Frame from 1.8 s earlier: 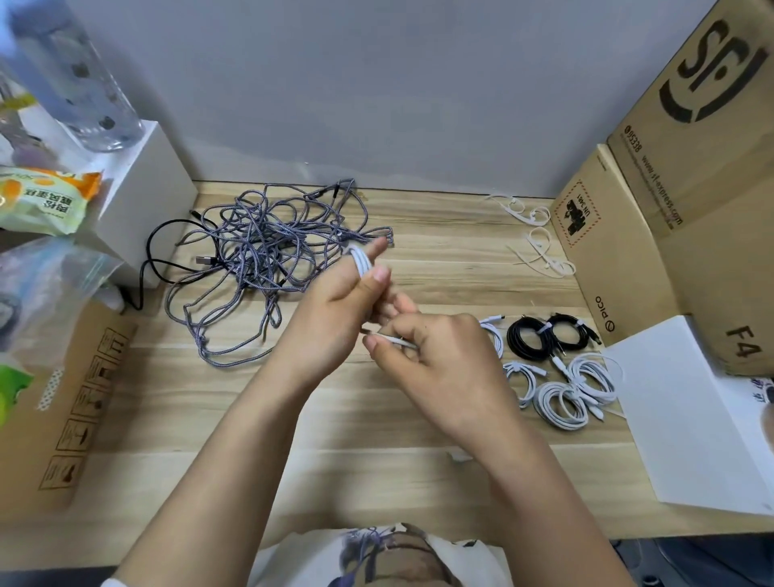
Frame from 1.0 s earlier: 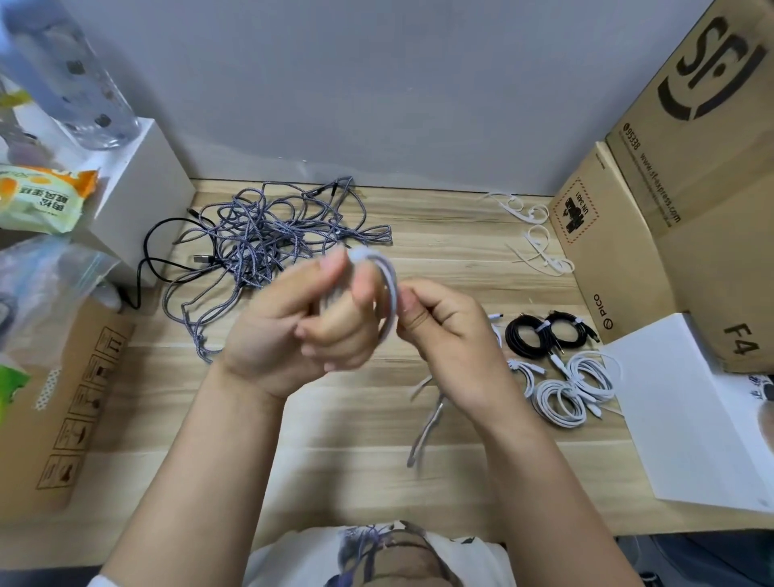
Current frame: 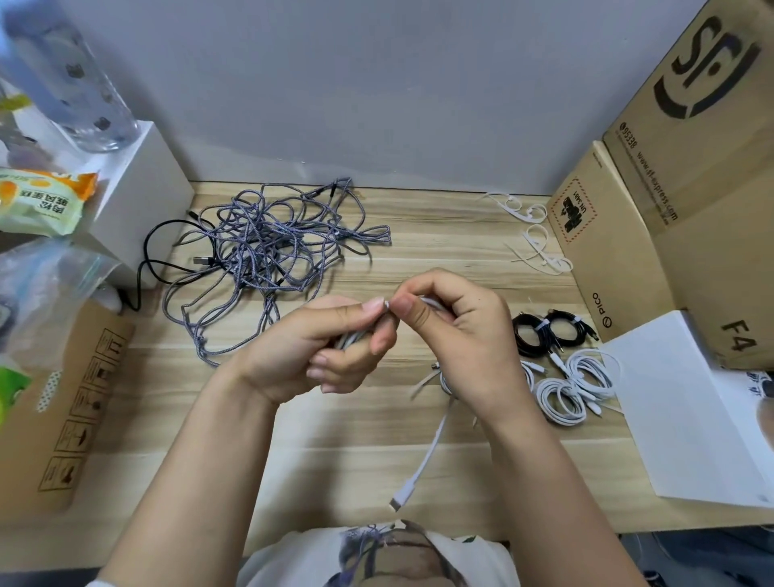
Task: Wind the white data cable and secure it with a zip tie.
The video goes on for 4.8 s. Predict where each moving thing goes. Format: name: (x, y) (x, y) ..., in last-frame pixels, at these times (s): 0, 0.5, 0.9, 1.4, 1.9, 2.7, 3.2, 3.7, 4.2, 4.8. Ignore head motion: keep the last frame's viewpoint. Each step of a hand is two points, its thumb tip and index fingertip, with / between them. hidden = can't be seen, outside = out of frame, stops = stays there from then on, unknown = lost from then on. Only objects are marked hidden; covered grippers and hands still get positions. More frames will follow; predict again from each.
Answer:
white data cable: (369, 327) (348, 304) (383, 293) (379, 343) (401, 327) (452, 281) (427, 228) (428, 231) (399, 268) (413, 292)
white zip tie: (531, 214) (531, 214) (531, 214) (531, 214) (531, 214) (531, 214) (512, 214) (504, 205) (438, 275) (435, 371)
left hand: (391, 301)/(382, 347) (365, 243)/(398, 246) (407, 301)/(417, 321) (418, 301)/(396, 375) (433, 258)/(408, 357) (449, 245)/(432, 282) (412, 217)/(417, 240) (411, 219)/(418, 242) (423, 258)/(416, 285) (423, 305)/(421, 321)
right hand: (386, 296)/(392, 306) (375, 322)/(360, 333) (359, 349)/(361, 354) (396, 314)/(389, 313) (384, 299)/(407, 358) (423, 237)/(433, 282) (519, 218)/(525, 211) (509, 208)/(504, 206) (466, 258)/(462, 261) (407, 354)/(425, 330)

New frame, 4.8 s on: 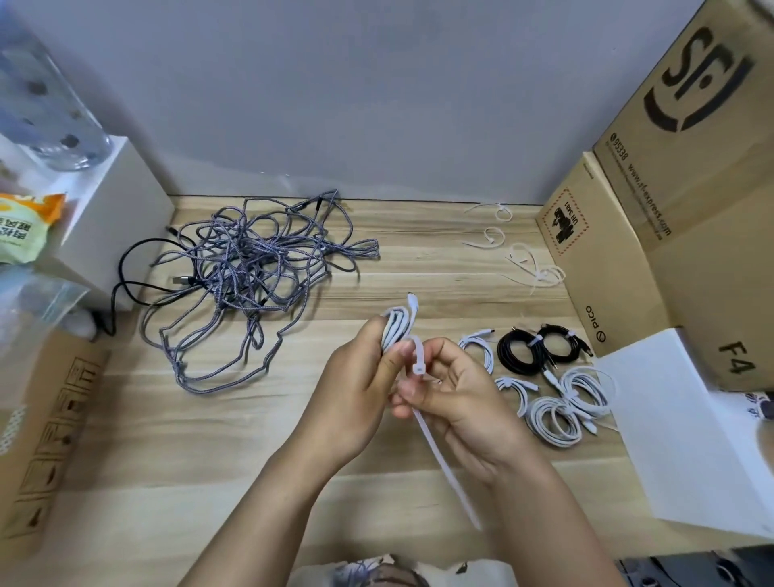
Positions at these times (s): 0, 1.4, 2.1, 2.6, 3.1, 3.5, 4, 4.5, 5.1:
white data cable: (397, 324) (401, 330) (381, 325) (382, 328) stops
white zip tie: (422, 405) (420, 363) (400, 357) (414, 357) (398, 353) (397, 349) (399, 351) (400, 353) (405, 355)
left hand: (408, 338)/(405, 357) (411, 342)/(394, 339) (390, 329)/(392, 348) (391, 327)/(386, 351) (392, 323)/(373, 357) (389, 325)/(381, 359) (391, 328)/(382, 364) (394, 331)/(387, 369) (394, 331)/(388, 367)
right hand: (391, 390)/(411, 363) (422, 371)/(468, 403) (417, 362)/(416, 340) (427, 366)/(410, 412) (422, 365)/(462, 416) (421, 364)/(466, 416) (419, 363)/(464, 418) (421, 364)/(468, 414) (419, 362)/(474, 409)

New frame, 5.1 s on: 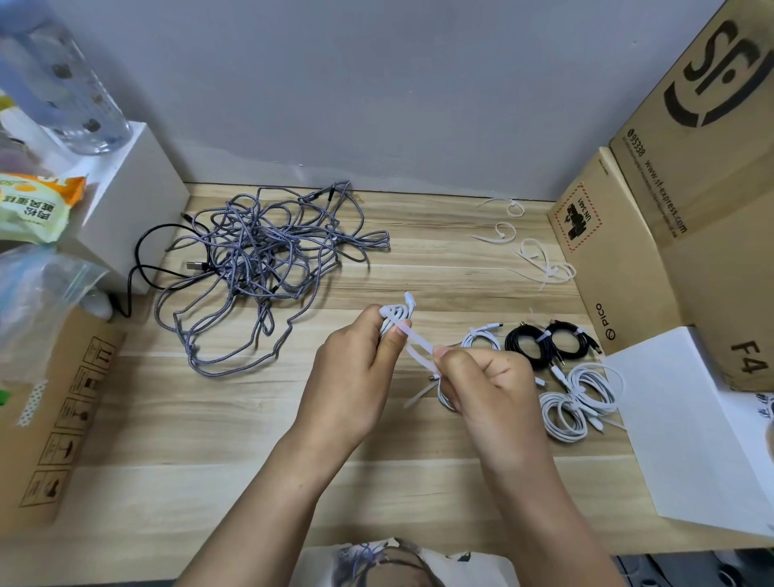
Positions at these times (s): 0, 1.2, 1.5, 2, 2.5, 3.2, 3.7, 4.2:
white data cable: (398, 315) (424, 356) (442, 384) (401, 352) (412, 318) (411, 301) (403, 339) (408, 354)
white zip tie: (416, 340) (429, 359) (424, 325) (403, 262) (422, 336) (418, 332) (455, 328) (419, 346)
left hand: (405, 318)/(399, 352) (424, 354)/(427, 381) (436, 377)/(429, 399) (386, 323)/(398, 359) (394, 279)/(393, 312) (414, 281)/(410, 325) (439, 350)/(416, 361) (429, 373)/(396, 369)
right hand: (431, 347)/(483, 394) (399, 305)/(395, 331) (408, 247)/(401, 269) (394, 269)/(384, 311) (487, 301)/(459, 336) (470, 329)/(456, 370) (443, 341)/(438, 371) (416, 359)/(428, 372)

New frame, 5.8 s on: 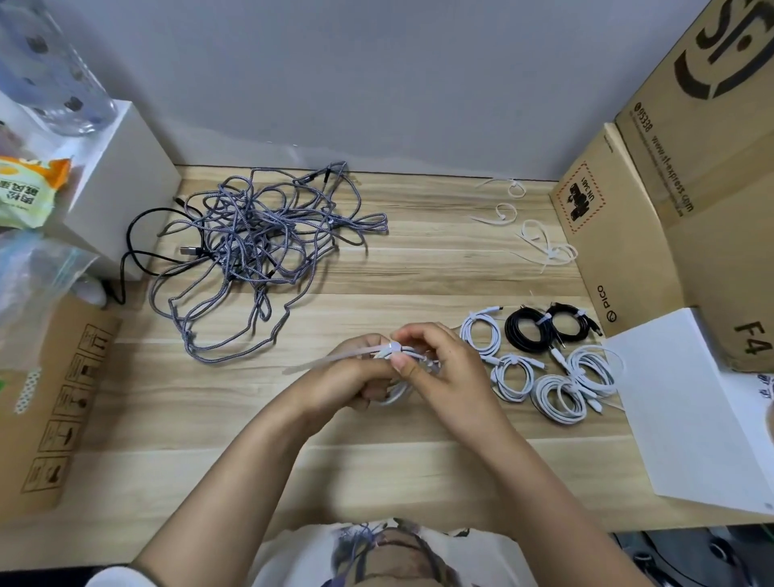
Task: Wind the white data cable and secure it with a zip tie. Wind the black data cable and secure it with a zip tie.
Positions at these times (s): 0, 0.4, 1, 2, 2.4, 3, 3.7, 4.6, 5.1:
white data cable: (397, 367) (390, 319) (431, 315) (430, 325) stops
black data cable: (146, 241) (146, 241) (146, 241) (146, 241) (146, 241) (183, 244) (179, 116) (374, 340) (317, 333)
white zip tie: (363, 352) (382, 298) (423, 302) (428, 308) stops
tangle of grey braided cables: (256, 236) (256, 236) (256, 236) (262, 235) (275, 240) (291, 245) (298, 244) (278, 249) (278, 249)
left hand: (400, 369)/(391, 370) (376, 317)/(381, 308) (414, 301)/(425, 305) (276, 322)/(261, 290) (353, 336)/(349, 308) (180, 242)/(156, 223) (132, 53)/(156, 90) (302, 306)/(311, 324) (265, 307)/(280, 313)
right hand: (388, 356)/(387, 339) (399, 309)/(404, 317) (440, 299)/(448, 306) (370, 299)/(376, 279) (307, 301)/(291, 278) (319, 298)/(313, 284) (321, 316)/(316, 292) (395, 335)/(376, 329) (387, 409)/(397, 408)

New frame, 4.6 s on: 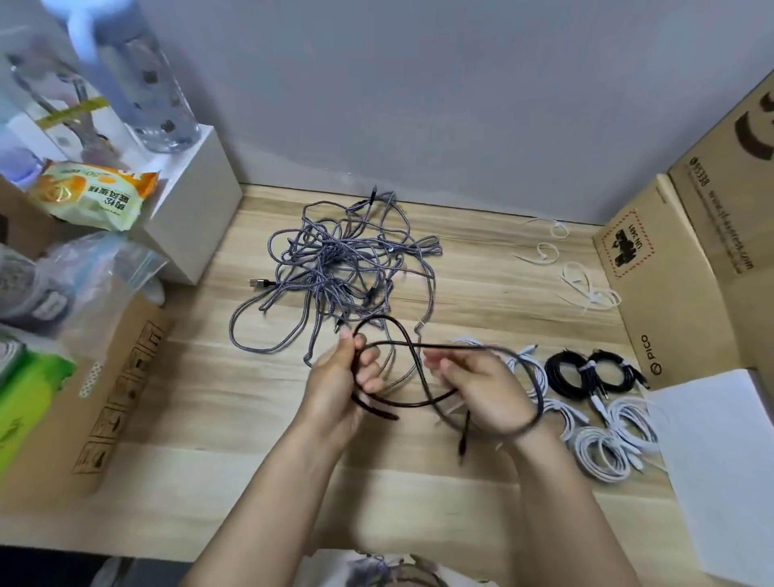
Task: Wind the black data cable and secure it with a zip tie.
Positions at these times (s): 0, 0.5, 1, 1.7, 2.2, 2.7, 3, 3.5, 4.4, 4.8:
black data cable: (417, 367) (364, 354) (412, 349) (417, 353) (403, 355) (457, 346) (440, 416) (410, 353) (438, 365) (379, 315)
left hand: (349, 325)/(358, 344) (313, 322)/(328, 330) (461, 395)/(453, 422) (413, 298)/(429, 323) (407, 298)/(393, 246) (446, 303)/(443, 369) (438, 298)/(453, 342) (413, 280)/(421, 254) (438, 327)/(425, 374) (368, 247)/(381, 223)
right hand: (435, 364)/(417, 356) (424, 437)/(436, 438) (454, 337)/(460, 347) (425, 326)/(413, 347) (398, 372)/(411, 401) (417, 352)/(445, 330) (447, 303)/(438, 303) (411, 352)/(414, 385) (443, 326)/(450, 368) (400, 354)/(423, 393)

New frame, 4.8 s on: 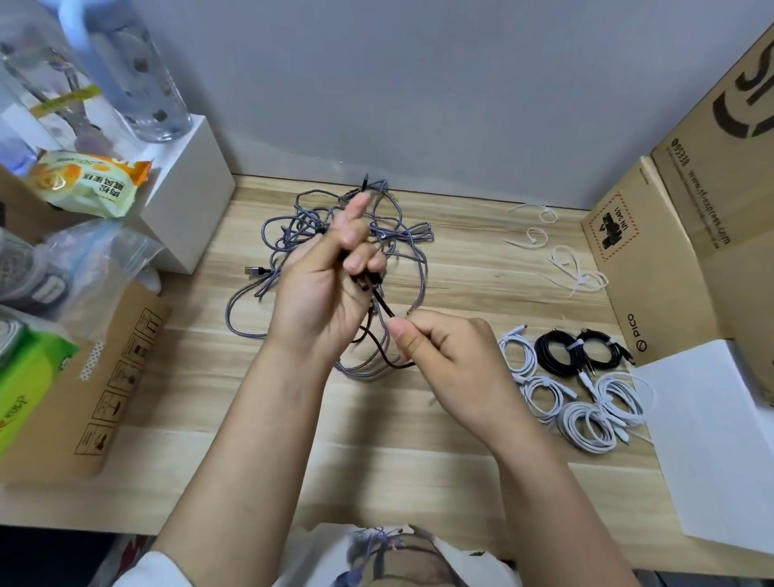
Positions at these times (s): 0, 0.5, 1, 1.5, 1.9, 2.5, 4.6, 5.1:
black data cable: (368, 281) (411, 287) (434, 324) (372, 291) (412, 342) (419, 275) (469, 257) (452, 253)
left hand: (356, 220)/(369, 198) (432, 297)/(449, 301) (444, 315)/(433, 365) (384, 244)/(414, 234) (445, 310)/(412, 369) (399, 221)/(424, 239) (458, 234)/(452, 257) (442, 229)/(436, 256)
right hand: (389, 319)/(412, 360) (388, 342)/(416, 349) (438, 297)/(443, 301) (391, 340)/(399, 357) (397, 356)/(417, 356) (428, 302)/(425, 334) (489, 193)/(466, 235) (515, 268)/(511, 261)

